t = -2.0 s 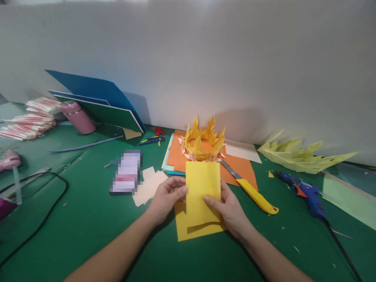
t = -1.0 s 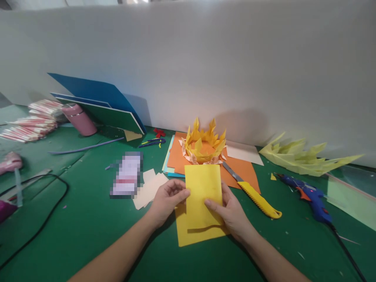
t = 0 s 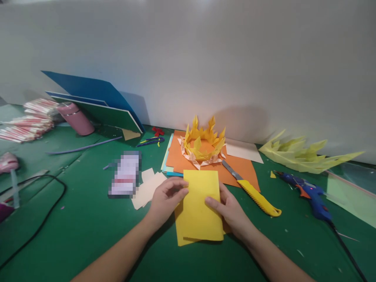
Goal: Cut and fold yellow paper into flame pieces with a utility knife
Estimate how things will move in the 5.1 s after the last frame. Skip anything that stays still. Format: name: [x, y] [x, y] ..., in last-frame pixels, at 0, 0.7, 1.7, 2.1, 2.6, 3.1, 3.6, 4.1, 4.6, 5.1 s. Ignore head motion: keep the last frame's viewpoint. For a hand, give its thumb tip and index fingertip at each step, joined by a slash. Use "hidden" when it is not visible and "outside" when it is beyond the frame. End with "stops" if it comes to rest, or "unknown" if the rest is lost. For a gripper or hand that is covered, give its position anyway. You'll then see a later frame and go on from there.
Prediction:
folded yellow paper: [203, 204] [204, 205] [200, 199] [194, 209] [193, 209] [193, 209] [194, 208] [194, 208] [188, 210] [194, 217]
small yellow paper sheet: [180, 227] [180, 227] [180, 227] [180, 227] [180, 227] [180, 227] [180, 227] [180, 227] [218, 215] [225, 221]
left hand: [189, 190]/[187, 187] [188, 190]/[189, 188] [185, 193]/[185, 187] [177, 199]/[182, 195] [174, 199]/[180, 198] [179, 201]/[183, 200] [180, 215]/[180, 199] [182, 216]/[182, 199] [201, 229]/[205, 221] [207, 243]/[200, 212]
right hand: [206, 198]/[204, 181] [204, 195]/[206, 182] [207, 192]/[214, 171] [202, 203]/[192, 197] [198, 207]/[190, 203] [199, 207]/[192, 203] [205, 203]/[202, 185] [213, 226]/[204, 195] [227, 200]/[222, 185] [248, 190]/[243, 173]

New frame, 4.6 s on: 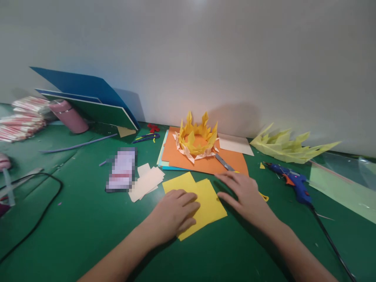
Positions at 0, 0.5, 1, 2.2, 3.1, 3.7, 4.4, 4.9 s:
folded yellow paper: [183, 202] [189, 208] stops
yellow utility knife: [236, 172] [240, 179] [241, 194] [236, 202] [233, 197] [222, 192] [213, 185] [210, 184]
left hand: [195, 218]/[199, 211] [201, 230]/[194, 203] [199, 221]/[189, 191] [199, 221]/[191, 189] [198, 221]/[190, 189] [199, 222]/[185, 186] [199, 221]/[188, 191] [186, 201]/[189, 191]
right hand: [219, 191]/[215, 177] [239, 181]/[234, 166] [245, 194]/[231, 196] [231, 205]/[218, 201] [231, 199]/[217, 196] [219, 193]/[207, 191] [204, 187]/[196, 185] [205, 187]/[196, 185]

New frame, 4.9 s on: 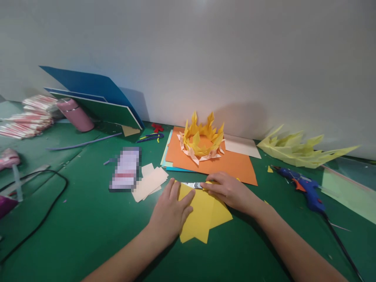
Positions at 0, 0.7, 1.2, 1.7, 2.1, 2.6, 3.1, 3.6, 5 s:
folded yellow paper: [192, 211] [191, 211] [193, 210] [195, 216] [197, 230] [195, 226] stops
small yellow paper sheet: [219, 211] [219, 211] [219, 211] [212, 199] [207, 198] stops
yellow utility knife: [216, 186] [205, 183] [236, 178] [243, 177] stops
left hand: [190, 203]/[193, 192] [190, 203]/[194, 192] [188, 203]/[191, 187] [185, 195]/[189, 196] [188, 199]/[190, 202] [189, 181]/[191, 189] [185, 179]/[188, 184] [186, 183]/[191, 186] [175, 167]/[164, 154]
right hand: [210, 189]/[201, 187] [202, 184]/[191, 181] [235, 180]/[227, 173] [217, 190]/[204, 182] [215, 183]/[200, 176] [196, 165]/[194, 170] [193, 168]/[190, 170] [189, 167]/[190, 167] [193, 161]/[194, 166]

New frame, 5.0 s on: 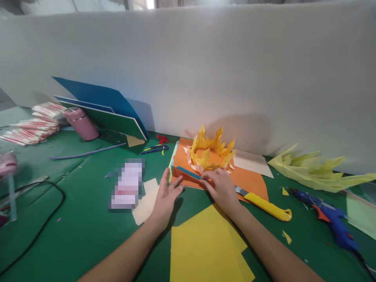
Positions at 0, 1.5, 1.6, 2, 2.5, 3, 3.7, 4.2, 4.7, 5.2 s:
left hand: [183, 184]/[170, 168] [167, 184]/[158, 173] [167, 184]/[158, 173] [166, 184]/[158, 173] [167, 184]/[158, 173] [172, 183]/[162, 171] [178, 184]/[170, 167] stops
right hand: [201, 177]/[201, 182] [200, 178]/[200, 186] [201, 177]/[200, 184] [197, 184]/[195, 178] [203, 180]/[197, 178] [207, 176]/[201, 180] [211, 180]/[200, 179] [206, 175]/[202, 175] [208, 175]/[204, 174] [208, 175]/[199, 178]

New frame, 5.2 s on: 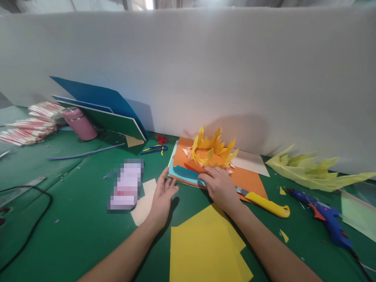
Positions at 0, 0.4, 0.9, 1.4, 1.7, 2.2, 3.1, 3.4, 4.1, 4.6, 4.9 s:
left hand: [178, 185]/[168, 165] [178, 184]/[169, 166] [177, 184]/[169, 166] [177, 184]/[170, 166] [177, 184]/[169, 168] [176, 185]/[169, 169] [174, 186]/[173, 169] [177, 185]/[174, 171] [178, 189]/[182, 179] [190, 177]/[200, 175] [193, 172]/[195, 175]
right hand: [207, 176]/[198, 178] [193, 182]/[194, 179] [195, 180]/[195, 182] [195, 180]/[194, 181] [194, 180]/[194, 180] [197, 176]/[195, 180] [196, 183]/[185, 181] [194, 183]/[184, 179] [193, 182]/[196, 184] [197, 179]/[193, 176] [205, 183]/[197, 177]

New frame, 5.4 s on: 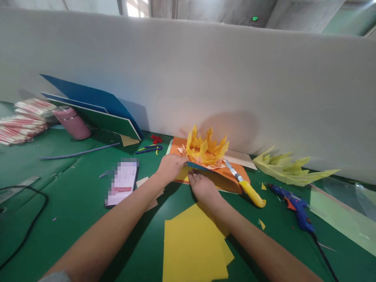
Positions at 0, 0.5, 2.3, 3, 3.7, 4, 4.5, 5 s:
large yellow paper sheet: [203, 179] [190, 172] [218, 182] [198, 239] [238, 246] [206, 224] [194, 230] [190, 233]
right hand: [194, 181]/[188, 174] [197, 179]/[193, 183] [195, 173]/[194, 178] [239, 272]/[216, 254] outside/[291, 281] [237, 247]/[237, 234] [221, 243]/[207, 234] [222, 260]/[209, 244]

